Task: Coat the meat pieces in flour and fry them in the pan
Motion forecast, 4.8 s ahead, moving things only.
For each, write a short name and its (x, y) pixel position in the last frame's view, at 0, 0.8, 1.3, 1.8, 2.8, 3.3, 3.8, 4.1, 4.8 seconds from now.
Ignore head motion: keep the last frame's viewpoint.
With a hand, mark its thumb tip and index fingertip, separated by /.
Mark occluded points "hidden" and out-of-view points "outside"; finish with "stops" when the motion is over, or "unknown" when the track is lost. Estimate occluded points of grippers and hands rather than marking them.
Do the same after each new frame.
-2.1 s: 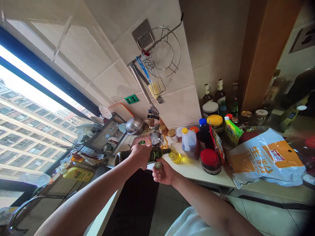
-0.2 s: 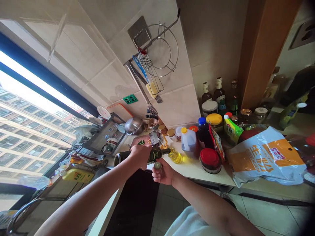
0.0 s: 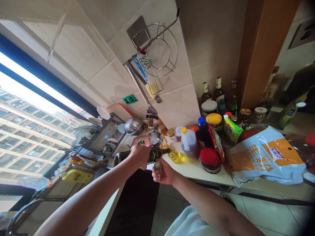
dark green oil bottle: (144, 156) (144, 156) (144, 156) (145, 156) (145, 156) (148, 161) (148, 170) (148, 173) (151, 177)
small bottle cap: (157, 166) (157, 165) (157, 166) (158, 166) (158, 167) (158, 169) (158, 173) (159, 175) (162, 178)
left hand: (142, 170)/(149, 150) (143, 169)/(150, 150) (143, 169)/(149, 150) (143, 168)/(149, 150) (143, 170)/(149, 151) (142, 173)/(146, 157) (145, 181)/(145, 165) (147, 185)/(146, 169) (150, 187)/(149, 170)
right hand: (155, 160)/(158, 169) (155, 160)/(158, 169) (155, 160)/(158, 169) (155, 161)/(158, 170) (155, 161)/(159, 171) (155, 162)/(160, 172) (156, 168)/(159, 176) (157, 170)/(160, 178) (159, 173)/(163, 180)

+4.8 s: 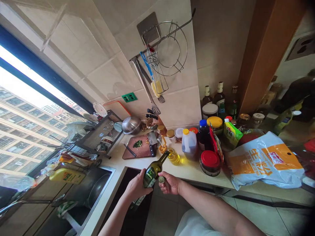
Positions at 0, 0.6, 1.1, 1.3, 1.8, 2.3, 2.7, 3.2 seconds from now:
dark green oil bottle: (149, 178) (157, 180) (167, 182) (174, 188) (192, 203) (251, 175) outside outside
small bottle cap: (161, 180) (184, 180) (192, 168) (183, 156) (214, 179) outside outside outside
left hand: (149, 189)/(147, 171) (159, 189)/(155, 173) (171, 190)/(165, 173) (174, 205)/(170, 177) (181, 233)/(193, 190) (245, 200)/(236, 159) outside/(296, 93) outside/(301, 68)
right hand: (158, 175)/(162, 181) (180, 174)/(182, 180) (191, 170)/(192, 168) (185, 162)/(182, 153) (218, 188)/(203, 176) outside outside outside

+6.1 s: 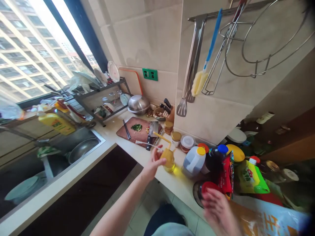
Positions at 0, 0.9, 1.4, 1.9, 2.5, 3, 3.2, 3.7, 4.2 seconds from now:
yellow dispenser lid with handle: (165, 142) (170, 156) (167, 158) (165, 161) (164, 161) (166, 156) (165, 159) (166, 159) (164, 163)
right hand: (207, 206)/(208, 193) (173, 163)/(171, 150) (171, 164)/(167, 153) (177, 163)/(163, 155) (166, 154)/(169, 146) (166, 158)/(171, 147) (172, 165)/(164, 150) (167, 162)/(170, 153) (164, 159)/(163, 151)

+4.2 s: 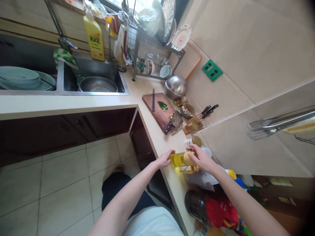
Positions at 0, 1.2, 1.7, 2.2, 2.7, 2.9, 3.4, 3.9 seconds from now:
glass oil dispenser jar: (177, 160) (205, 158) (226, 150) (220, 149) (215, 144) (215, 152) stops
yellow dispenser lid with handle: (190, 159) (223, 154) (251, 141) (244, 133) (233, 123) (248, 135) (232, 133) (233, 133)
left hand: (172, 161)/(176, 152) (201, 173)/(205, 148) (224, 167)/(223, 140) (227, 166)/(223, 136) (224, 158)/(217, 133) (220, 167)/(215, 137) (220, 164)/(218, 139) (219, 166)/(217, 139)
right hand: (189, 156)/(188, 147) (231, 166)/(223, 143) (264, 151)/(253, 126) outside/(272, 121) (305, 171)/(288, 139) (280, 159)/(273, 117) (268, 157)/(277, 128) (293, 169)/(271, 134)

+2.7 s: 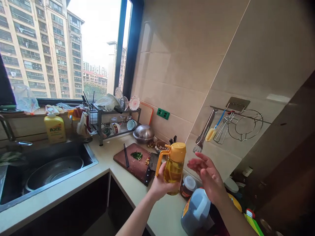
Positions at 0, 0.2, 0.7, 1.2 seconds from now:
glass oil dispenser jar: (173, 174) (175, 181) (174, 182) (173, 184)
yellow dispenser lid with handle: (177, 152) (182, 158) (179, 160) (178, 160)
left hand: (181, 183)/(174, 164) (180, 193)/(174, 168) (179, 190)/(175, 168) (177, 193)/(174, 169)
right hand: (200, 169)/(195, 152) (189, 169)/(186, 142) (187, 171)/(191, 147) (195, 172)/(192, 151)

